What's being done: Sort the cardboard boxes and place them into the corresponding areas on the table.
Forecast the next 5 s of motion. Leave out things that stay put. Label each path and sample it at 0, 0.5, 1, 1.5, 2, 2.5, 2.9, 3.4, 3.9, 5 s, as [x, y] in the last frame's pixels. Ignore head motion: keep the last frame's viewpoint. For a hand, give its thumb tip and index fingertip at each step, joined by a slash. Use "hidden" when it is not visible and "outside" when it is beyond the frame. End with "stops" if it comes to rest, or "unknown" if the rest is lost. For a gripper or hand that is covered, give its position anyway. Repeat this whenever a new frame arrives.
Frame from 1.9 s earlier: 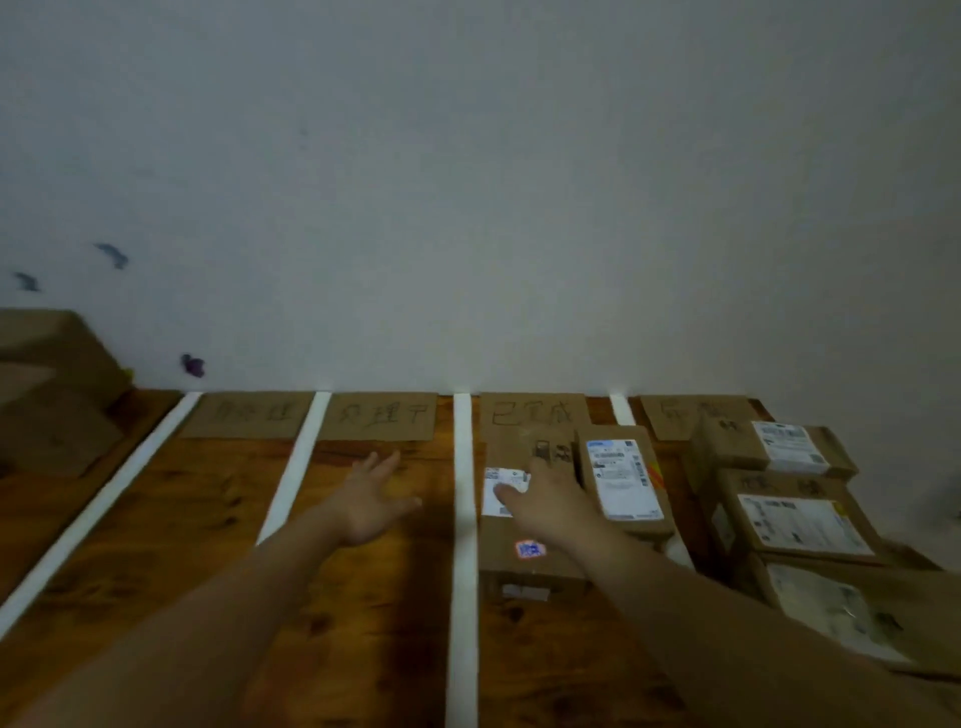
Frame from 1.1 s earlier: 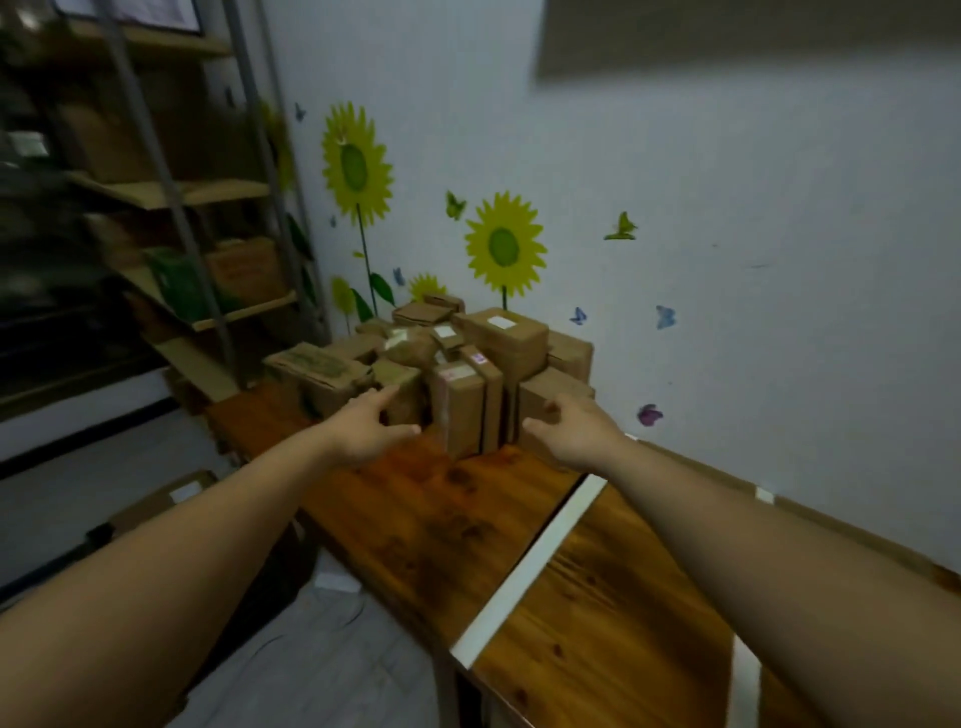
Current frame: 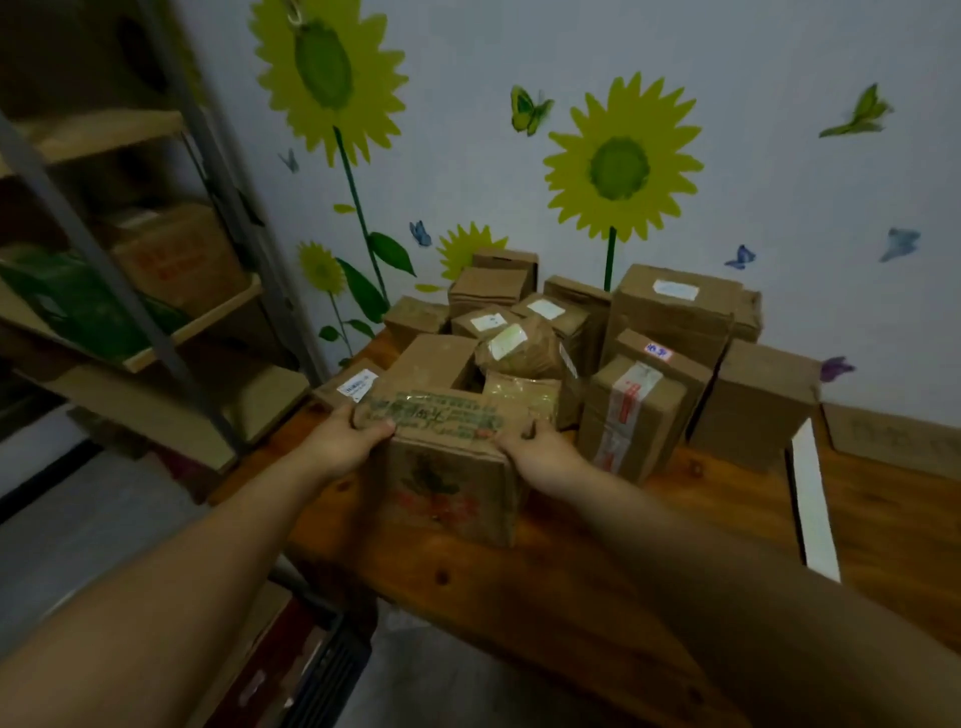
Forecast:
square cardboard box with red and green print, marked 9817: [446, 465] [479, 514] [688, 533] [960, 596] outside outside outside outside outside hidden
left hand: [392, 421]/[364, 401] [404, 446]/[392, 459] [608, 622]/[565, 596] outside/[740, 671] outside outside outside outside outside [619, 436]/[560, 378]
right hand: [494, 427]/[524, 415] [549, 451]/[576, 452] [960, 727]/outside outside unknown

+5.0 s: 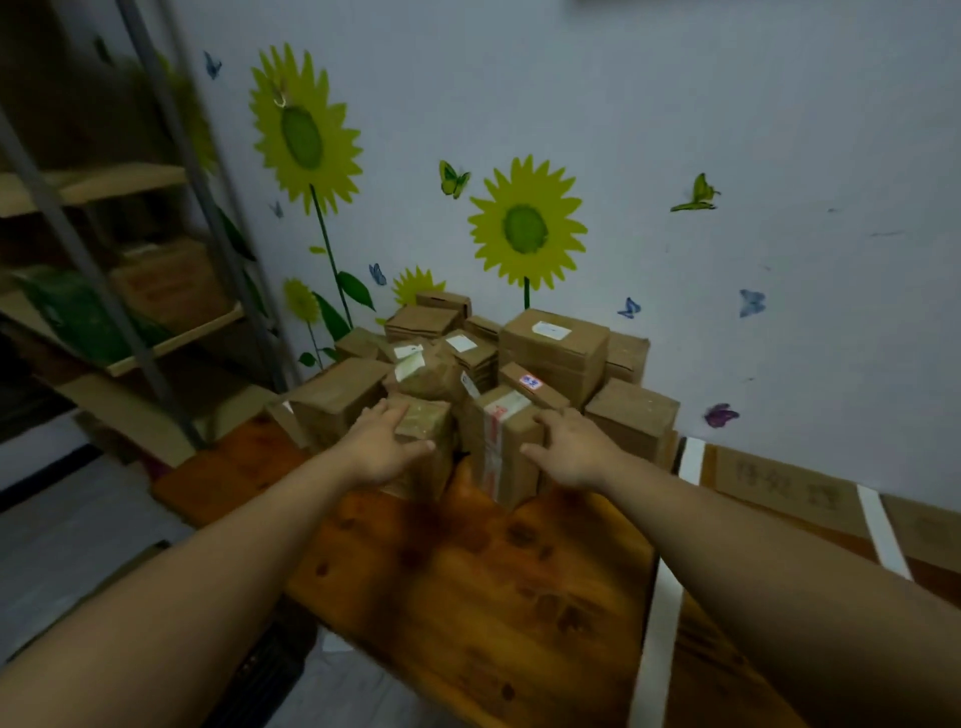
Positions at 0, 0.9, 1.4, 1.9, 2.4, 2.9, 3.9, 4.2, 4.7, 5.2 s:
small cardboard box with red-lettered clear tape: [506, 443] [470, 491] [453, 526] [503, 556] outside hidden hidden hidden outside outside
left hand: [437, 437]/[409, 390] [443, 436]/[440, 457] [390, 582]/[409, 524] [427, 677]/[439, 532] outside unknown
right hand: [518, 443]/[528, 410] [475, 466]/[496, 473] [442, 595]/[466, 566] [504, 696]/[547, 642] outside unknown

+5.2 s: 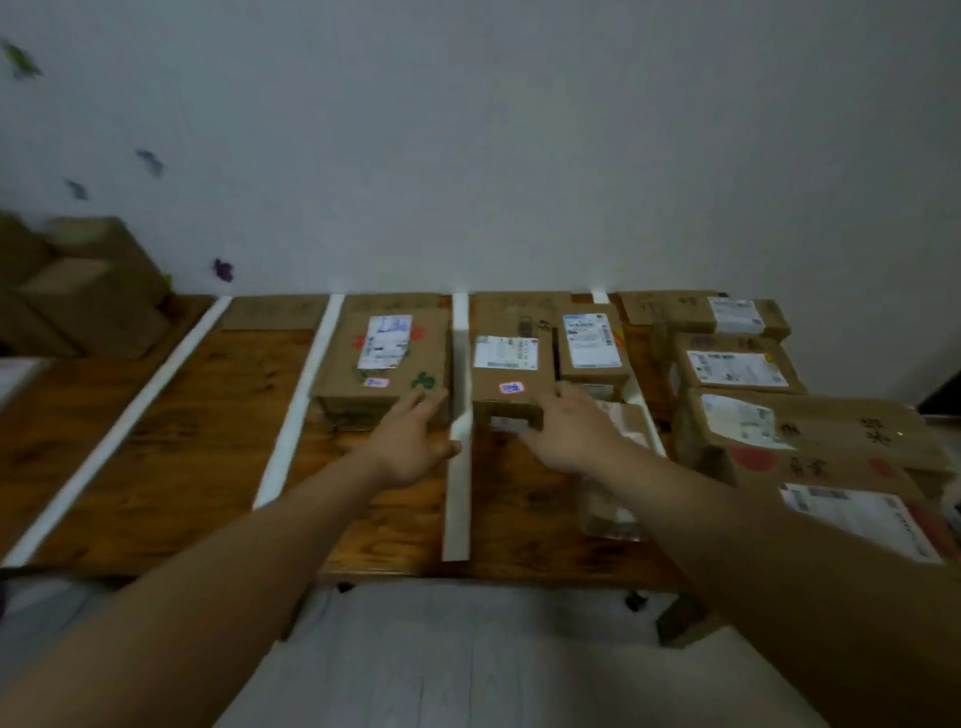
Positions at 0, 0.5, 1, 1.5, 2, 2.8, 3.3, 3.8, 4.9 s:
flat cardboard box with white barcode label: [18, 375] [18, 375] [18, 375] outside [12, 407] [197, 391] [384, 407] [488, 358] [526, 497]
left hand: [462, 440]/[441, 383] outside outside outside outside [22, 442]/[58, 396] [253, 443]/[293, 371] [378, 415]/[409, 327] [490, 561]/[488, 517]
right hand: [513, 427]/[526, 393] [85, 400]/[138, 363] outside outside outside [68, 464]/[120, 427] [293, 469]/[342, 438] [444, 416]/[486, 375] [548, 564]/[549, 530]

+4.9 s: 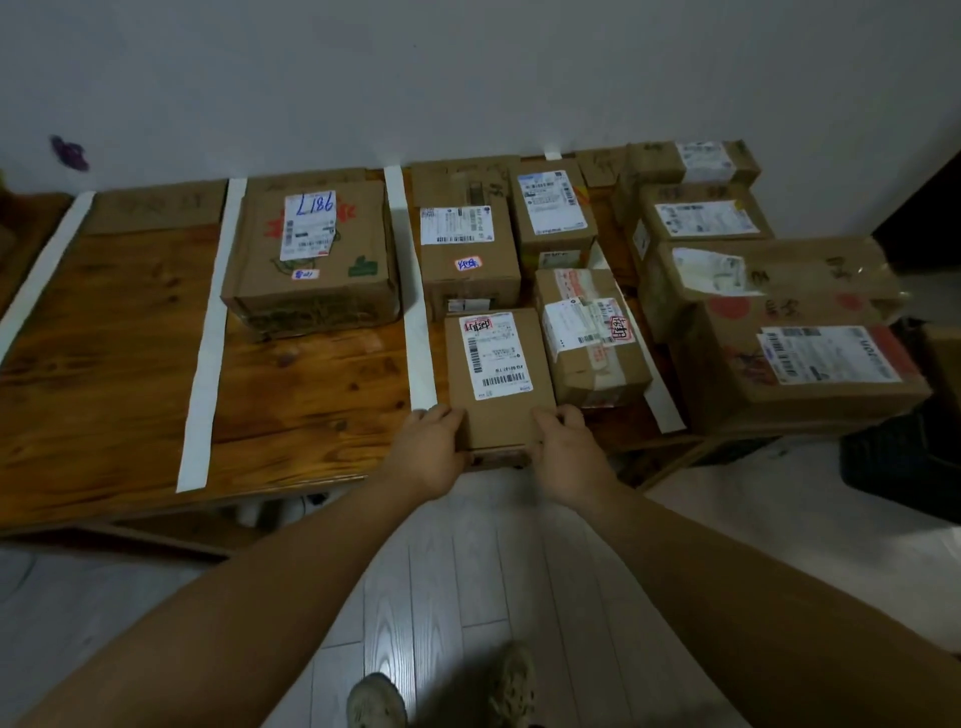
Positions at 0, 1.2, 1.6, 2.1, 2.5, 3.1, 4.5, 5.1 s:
long cardboard box with shipping label and small white end sticker: outside outside outside outside outside outside outside [204, 410]
left hand: [473, 448]/[465, 406] outside outside outside outside outside outside [85, 524]/[108, 396]
right hand: [533, 442]/[530, 409] outside outside outside outside outside outside [162, 520]/[256, 447]

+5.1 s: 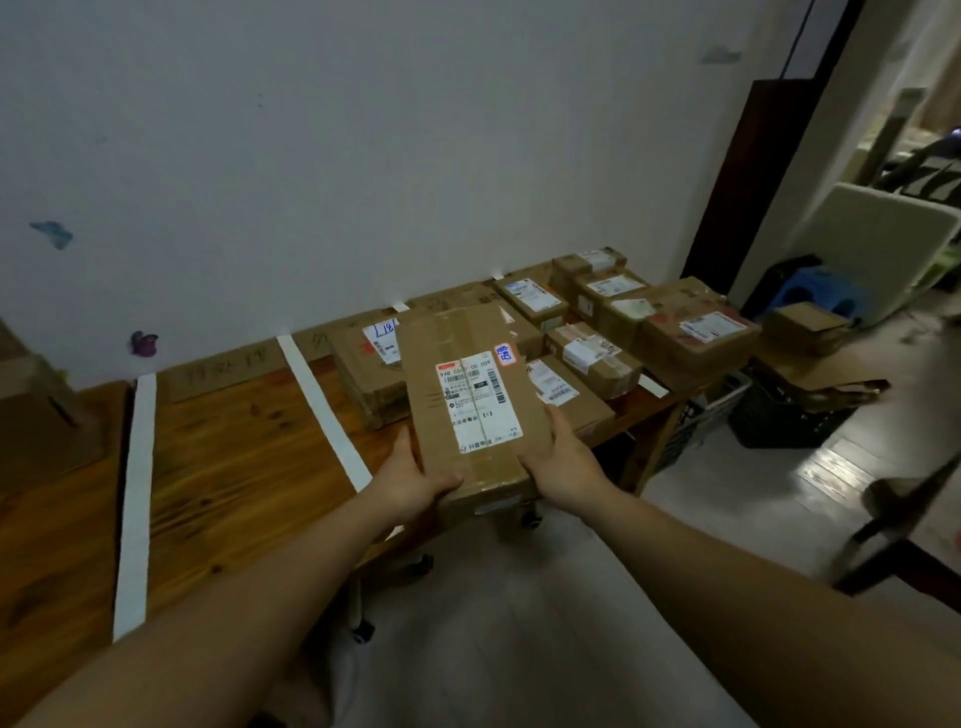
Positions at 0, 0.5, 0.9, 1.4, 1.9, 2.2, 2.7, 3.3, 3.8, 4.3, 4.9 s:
long cardboard box with shipping label and small white end sticker: [473, 408] [439, 437] [436, 445] [445, 451] [434, 441] [435, 432] stops
small cardboard box with white label and blue scribble: [42, 423] [42, 423] [42, 423] [42, 423] [42, 423] [42, 423] [42, 423] [42, 423] [7, 421] [25, 475] outside
left hand: [463, 469]/[419, 415] [445, 465]/[423, 468] [454, 473]/[405, 468] [416, 442]/[348, 420] [392, 455]/[346, 431] [414, 467]/[372, 445] [378, 433]/[324, 416] outside outside outside outside
right hand: [514, 442]/[538, 396] [497, 430]/[489, 409] [493, 427]/[486, 407] [509, 417]/[514, 400] [487, 413]/[495, 384] [484, 423]/[484, 397] [442, 394]/[449, 378] outside/[36, 415] outside outside/[27, 409] outside

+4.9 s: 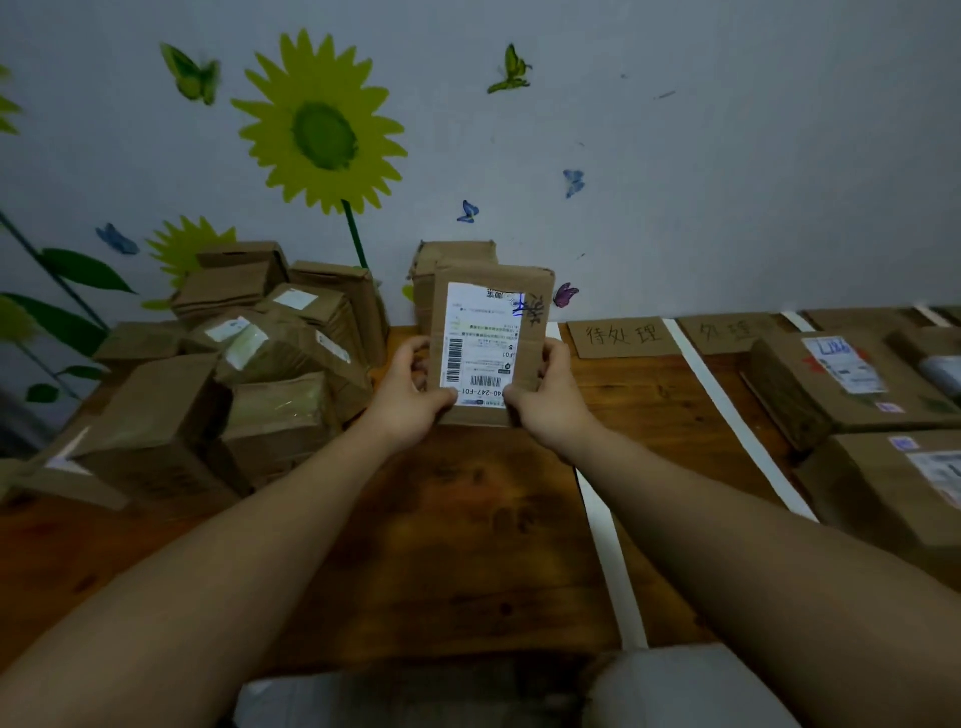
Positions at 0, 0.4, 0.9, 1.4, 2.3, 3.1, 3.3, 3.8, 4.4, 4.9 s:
small cardboard box with white label and blue scribble: [488, 345] [583, 363] [926, 410] outside outside outside outside hidden hidden hidden
plain upright cardboard box: [443, 258] [443, 258] [443, 258] [443, 258] [443, 258] [443, 258] [443, 258] [443, 258] [443, 258] [457, 290]
left hand: [456, 392]/[434, 339] [554, 408]/[535, 354] [956, 438]/[872, 370] outside outside outside outside/[922, 417] [596, 450]/[519, 391] [459, 297]/[418, 269] [446, 273]/[430, 275]
right hand: [507, 392]/[528, 342] [627, 387]/[662, 356] outside outside outside outside outside [692, 393]/[664, 344] [505, 281]/[513, 258] [469, 276]/[486, 284]

